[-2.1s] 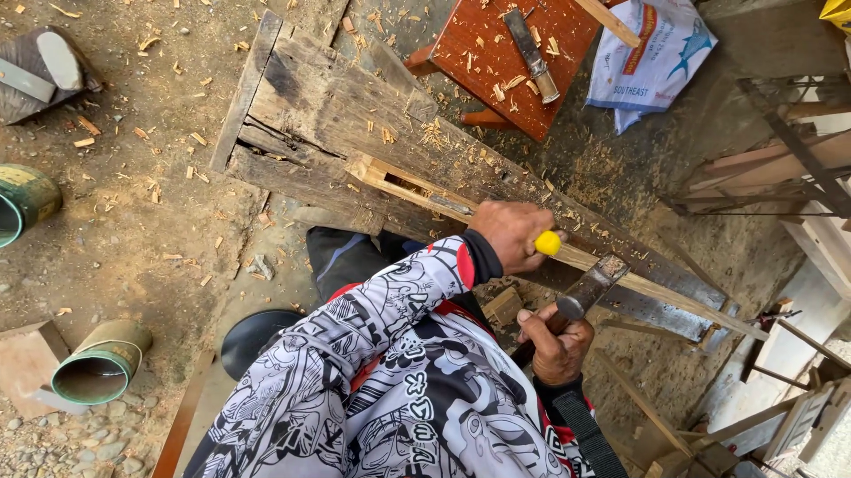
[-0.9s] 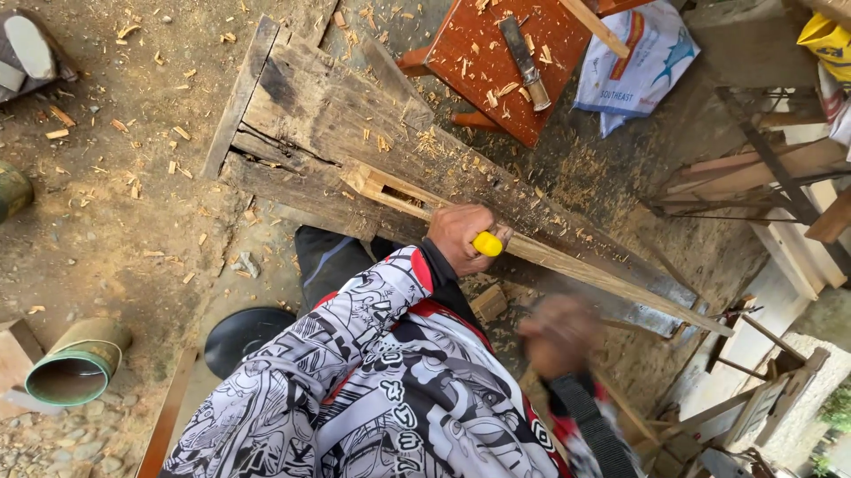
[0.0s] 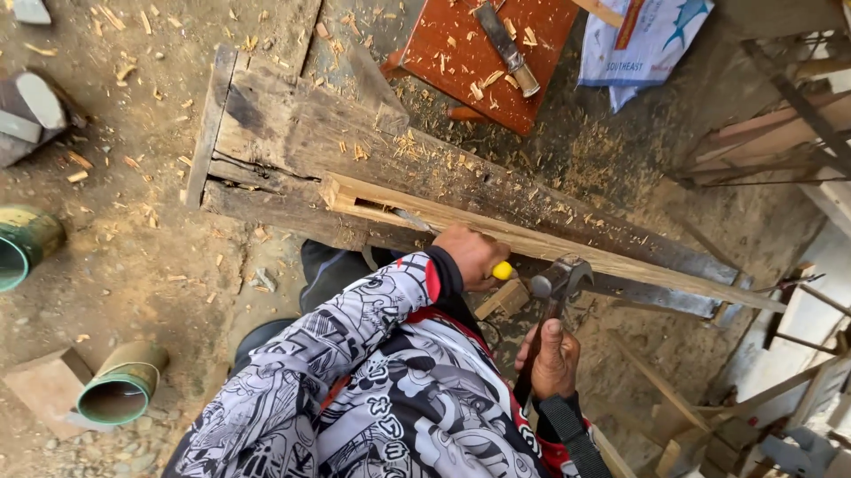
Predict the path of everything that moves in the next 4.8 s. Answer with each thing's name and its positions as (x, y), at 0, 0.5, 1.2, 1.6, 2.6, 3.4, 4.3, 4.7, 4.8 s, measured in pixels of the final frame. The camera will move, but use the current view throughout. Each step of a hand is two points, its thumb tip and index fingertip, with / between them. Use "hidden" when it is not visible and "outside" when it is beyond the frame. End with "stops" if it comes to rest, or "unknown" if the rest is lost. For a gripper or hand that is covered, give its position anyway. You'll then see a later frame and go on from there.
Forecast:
yellow-handled chisel: (497, 268) (483, 243) (497, 259) (500, 258) (449, 243) (437, 237) (468, 246) (445, 226) (470, 241)
claw hammer with dark wooden handle: (552, 308) (566, 318) (555, 327) (553, 318) (505, 283) (514, 284) (587, 336) (612, 355) (621, 354)
left hand: (502, 279)/(494, 260) (520, 277)/(519, 265) (517, 262)/(493, 254) (518, 255)/(496, 251) (469, 245)/(452, 232) (450, 224)/(429, 227) (479, 254)/(471, 243) (490, 255)/(483, 245) (510, 270)/(502, 258)
right hand: (554, 321)/(530, 338) (575, 330)/(545, 341) (561, 338)/(532, 332) (557, 326)/(527, 328) (506, 310)/(500, 323) (519, 300)/(498, 311) (602, 342)/(563, 340) (631, 365)/(582, 355) (639, 367)/(590, 354)

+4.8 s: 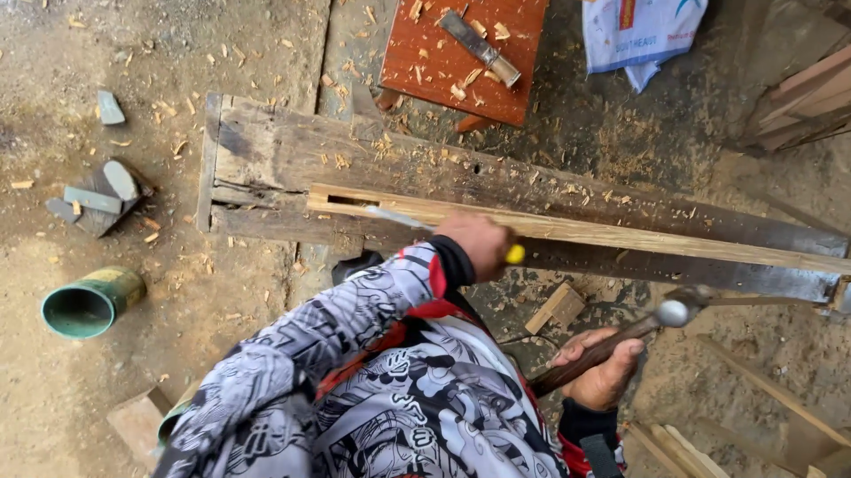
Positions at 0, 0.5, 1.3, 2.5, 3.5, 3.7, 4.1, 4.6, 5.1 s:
yellow-handled chisel: (455, 235) (486, 250) (412, 267) (407, 242) (289, 182) (289, 182) (273, 183) (296, 182) (319, 183)
claw hammer with dark wooden handle: (625, 337) (578, 315) (497, 341) (442, 268) (481, 203) (470, 184) (324, 115) (205, 137) (240, 161)
left hand: (498, 259)/(491, 250) (496, 254)/(481, 244) (438, 263)/(407, 262) (420, 236)/(408, 229) (277, 154)/(278, 168) (268, 154)/(271, 168) (279, 152)/(287, 169) (306, 150)/(308, 170) (323, 149)/(326, 161)
right hand: (643, 347)/(594, 342) (603, 321)/(566, 322) (498, 343)/(514, 337) (463, 294)/(472, 310) (503, 258)/(516, 251) (501, 235)/(516, 225) (413, 163)/(420, 142) (329, 158)/(320, 128) (355, 151)/(349, 127)

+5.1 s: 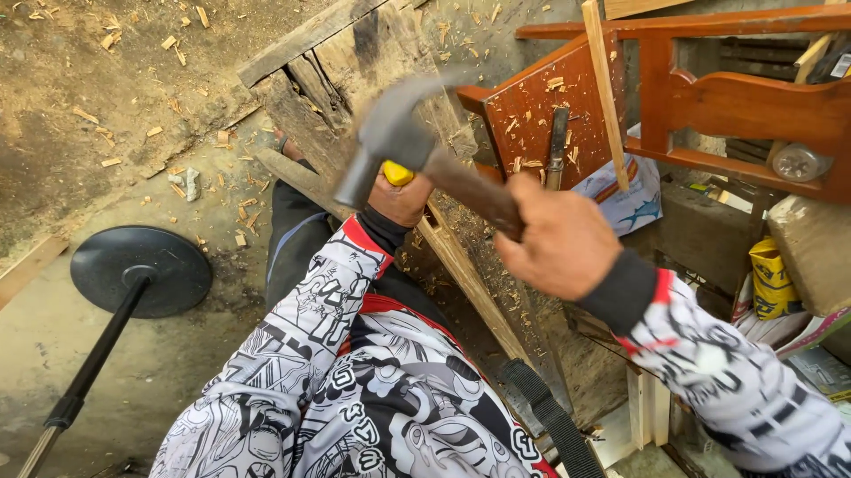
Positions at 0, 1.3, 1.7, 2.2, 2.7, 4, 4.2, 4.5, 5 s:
yellow-handled chisel: (398, 174) (385, 166) (376, 165) (378, 190) (358, 197) (362, 179) (346, 172) (354, 181) (335, 165)
claw hammer with dark wooden handle: (449, 173) (540, 71) (482, 163) (449, 181) (457, 201) (468, 210) (456, 196) (472, 207) (455, 271)
long light wooden beam with a mortise slot: (481, 300) (481, 300) (481, 300) (481, 300) (543, 340) (507, 319) (507, 319) (507, 319) (472, 316)
left hand: (432, 156)/(422, 165) (418, 154)/(406, 170) (408, 160)/(400, 169) (394, 172)/(379, 173) (398, 212)/(391, 168) (361, 160)/(343, 119) (343, 125)/(332, 141) (353, 140)/(337, 156) (313, 97)/(313, 134)
right hand: (506, 231)/(523, 215) (505, 130)/(506, 80) (480, 227)/(488, 215) (451, 232)/(470, 220) (500, 362)/(515, 336) (463, 257)/(479, 241) (453, 239)/(470, 224) (463, 248)/(471, 246) (441, 314)/(465, 296)

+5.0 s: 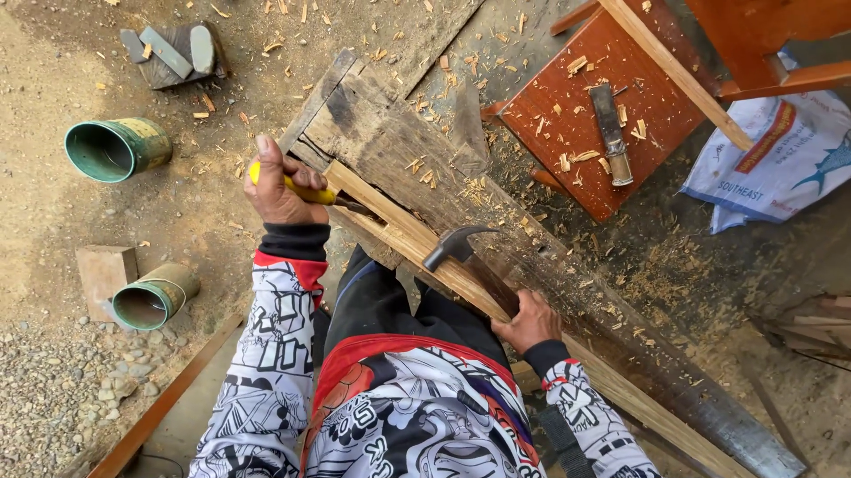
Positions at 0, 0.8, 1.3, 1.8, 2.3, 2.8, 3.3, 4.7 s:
yellow-handled chisel: (303, 190) (378, 249) (277, 163) (291, 161) (321, 164) (330, 154) (305, 158) (319, 146)
claw hammer with dark wooden handle: (479, 272) (494, 262) (506, 267) (409, 193) (242, 30) outside (278, 141) hidden
long light wooden beam with a mortise slot: (511, 319) (514, 308) (498, 301) (464, 297) stops
left hand: (259, 139)/(282, 169) (425, 245)/(401, 247) (310, 139)/(319, 159) (317, 134)/(320, 155) (349, 143)/(344, 162) (353, 132)/(351, 155) (334, 148)/(326, 149) (341, 129)/(341, 152)
right hand: (494, 322)/(521, 300) (503, 313)/(533, 293) (511, 301)/(527, 304) (458, 258)/(479, 245) (341, 143)/(374, 132) (352, 132)/(356, 93) (406, 215)/(417, 190) (311, 66)/(338, 42)

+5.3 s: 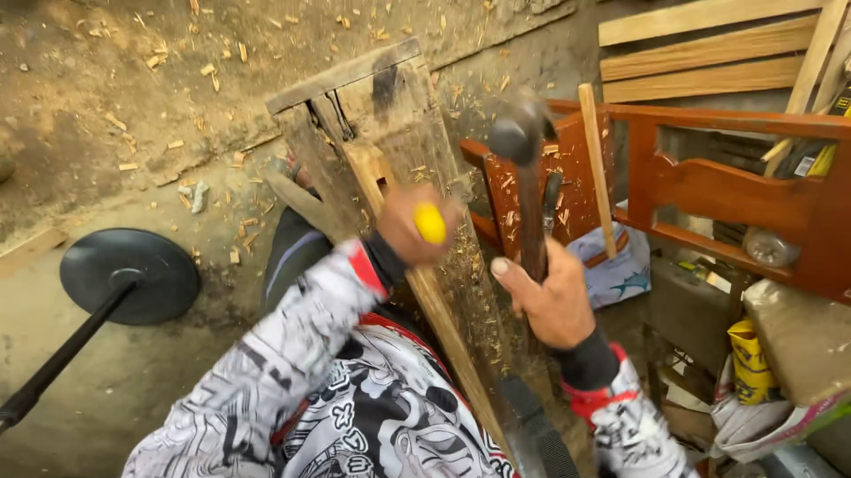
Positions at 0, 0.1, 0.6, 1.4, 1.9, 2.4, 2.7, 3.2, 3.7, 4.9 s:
yellow-handled chisel: (428, 222) (459, 292) (376, 149) (383, 144) (370, 134) (382, 147) (375, 160) (379, 143) (380, 159) (470, 317)
claw hammer with dark wooden handle: (528, 193) (550, 220) (529, 238) (541, 60) (516, 26) (439, 123) (409, 160) (449, 206) (472, 234) (495, 324)
left hand: (457, 207)/(431, 218) (480, 270)/(453, 275) (424, 133)/(401, 154) (421, 130)/(400, 150) (408, 127)/(390, 143) (414, 142)/(400, 158) (413, 146)/(403, 149) (415, 131)/(398, 149) (405, 135)/(390, 141) (478, 322)/(480, 310)
right hand: (498, 261)/(510, 260) (504, 286)/(516, 291) (509, 289)/(511, 292) (489, 164)/(535, 154) (517, 113)/(514, 60) (461, 135)/(505, 121) (463, 185)/(475, 168) (495, 81)/(519, 67) (437, 273)/(451, 275) (458, 330)/(456, 335)

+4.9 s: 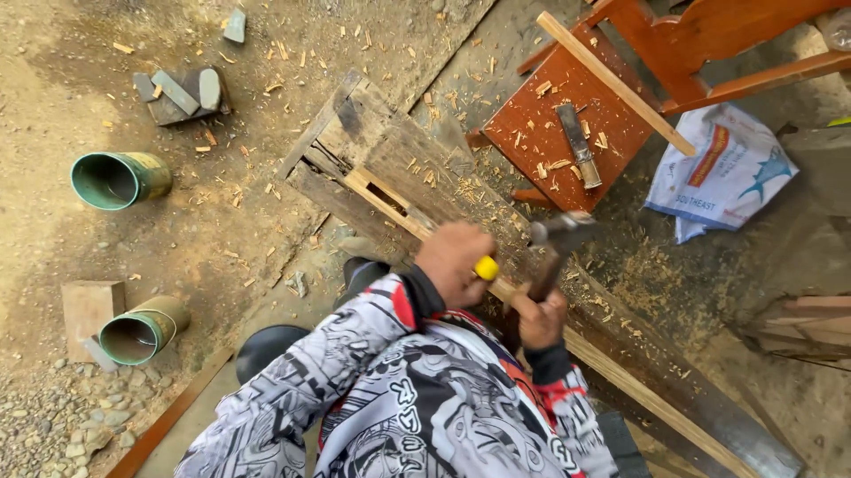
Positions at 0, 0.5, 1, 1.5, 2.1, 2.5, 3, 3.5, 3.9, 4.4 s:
yellow-handled chisel: (481, 266) (477, 291) (468, 271) (464, 272) (354, 180) (466, 296) (461, 278) (453, 272) (367, 195) (413, 243)
claw hammer with dark wooden handle: (548, 272) (564, 345) (643, 431) (640, 441) (528, 342) (534, 364) (534, 389) (480, 302) (539, 349) (509, 349)
left hand: (494, 268)/(485, 255) (499, 302)/(478, 290) (490, 270)/(464, 270) (484, 266)/(466, 266) (399, 192)/(384, 201) (491, 293)/(470, 289) (480, 271)/(458, 269) (474, 269)/(457, 264) (409, 206)/(389, 211) (445, 240)/(419, 243)
right hand: (514, 293)/(514, 299) (528, 338)/(531, 350) (614, 437)/(561, 388) (651, 458)/(580, 392) (521, 364)/(505, 374) (527, 379)/(512, 383) (508, 360)/(502, 354) (494, 346)/(491, 350) (504, 365)/(507, 371) (475, 362)/(497, 388)

